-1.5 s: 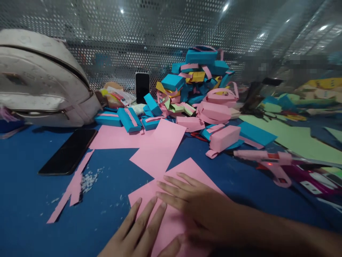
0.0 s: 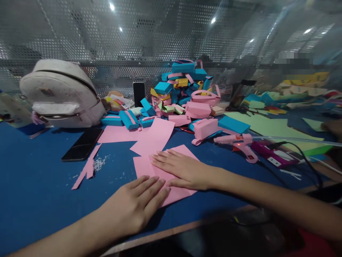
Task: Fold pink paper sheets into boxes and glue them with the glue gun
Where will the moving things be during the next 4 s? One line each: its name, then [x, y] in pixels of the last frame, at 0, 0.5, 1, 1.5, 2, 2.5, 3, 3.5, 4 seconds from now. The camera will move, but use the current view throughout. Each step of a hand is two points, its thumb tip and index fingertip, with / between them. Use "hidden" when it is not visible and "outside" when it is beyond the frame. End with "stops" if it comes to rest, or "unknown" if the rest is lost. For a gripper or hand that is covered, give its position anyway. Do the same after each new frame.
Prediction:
creased pink paper sheet: [166, 173] [160, 174] [157, 170] [157, 170] [157, 169] [157, 169] [158, 170] [165, 173] [164, 177]
left hand: [154, 205]/[170, 192] [141, 216]/[155, 184] [138, 194]/[150, 180] [140, 195]/[152, 177] [140, 193]/[151, 175] [140, 191]/[152, 178] [139, 210]/[159, 198] [133, 229]/[158, 209] [134, 230]/[159, 218]
right hand: [166, 189]/[152, 163] [153, 185]/[143, 163] [153, 182]/[142, 161] [153, 180]/[143, 158] [153, 179]/[144, 156] [152, 178]/[144, 157] [153, 178]/[145, 158] [165, 212]/[153, 199] [201, 211]/[185, 200]

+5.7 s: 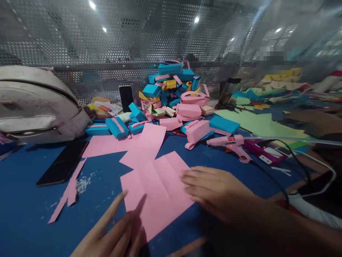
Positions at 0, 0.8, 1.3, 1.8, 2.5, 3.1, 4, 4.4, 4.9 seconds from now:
creased pink paper sheet: [158, 189] [158, 186] [154, 204] [156, 202] [157, 240] [157, 239] [148, 225] [156, 196] [156, 185]
right hand: [193, 197]/[182, 194] [174, 184]/[169, 155] [171, 158]/[168, 135] [170, 153]/[166, 139] [168, 169]/[163, 151] [168, 183]/[157, 160] [159, 171]/[158, 159] [171, 150]/[172, 141] [169, 157]/[163, 151]

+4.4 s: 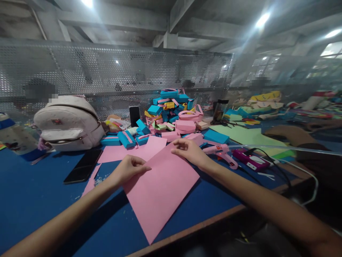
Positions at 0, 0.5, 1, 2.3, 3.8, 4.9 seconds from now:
creased pink paper sheet: [159, 186] [160, 180] [160, 183] [162, 182] [160, 183] [161, 171]
left hand: [152, 168]/[147, 174] [148, 162]/[147, 164] [153, 177]/[158, 176] [150, 205]/[154, 209] [124, 181]/[128, 180] [151, 185]/[153, 189]
right hand: [170, 151]/[172, 147] [169, 158]/[165, 154] [160, 179]/[161, 176] [191, 178]/[195, 182] [182, 191]/[180, 189] [175, 183]/[180, 186]

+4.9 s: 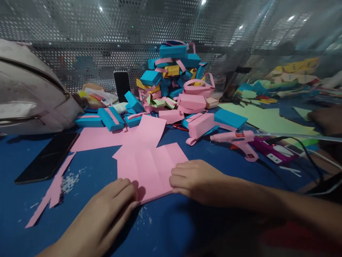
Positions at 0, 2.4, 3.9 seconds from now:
left hand: [138, 201]/[141, 202] [129, 197]/[138, 188] [129, 200]/[151, 197]
right hand: [175, 187]/[181, 190] [159, 191]/[161, 194] [185, 190]/[171, 185]

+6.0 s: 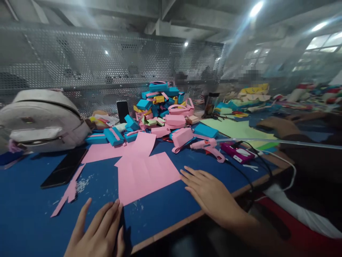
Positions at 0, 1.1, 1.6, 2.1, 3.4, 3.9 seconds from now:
right hand: [185, 185]/[178, 177] [188, 185]/[179, 180] [164, 197]/[158, 191] [153, 199]/[142, 195] [149, 197]/[141, 194] [147, 193]/[138, 191]

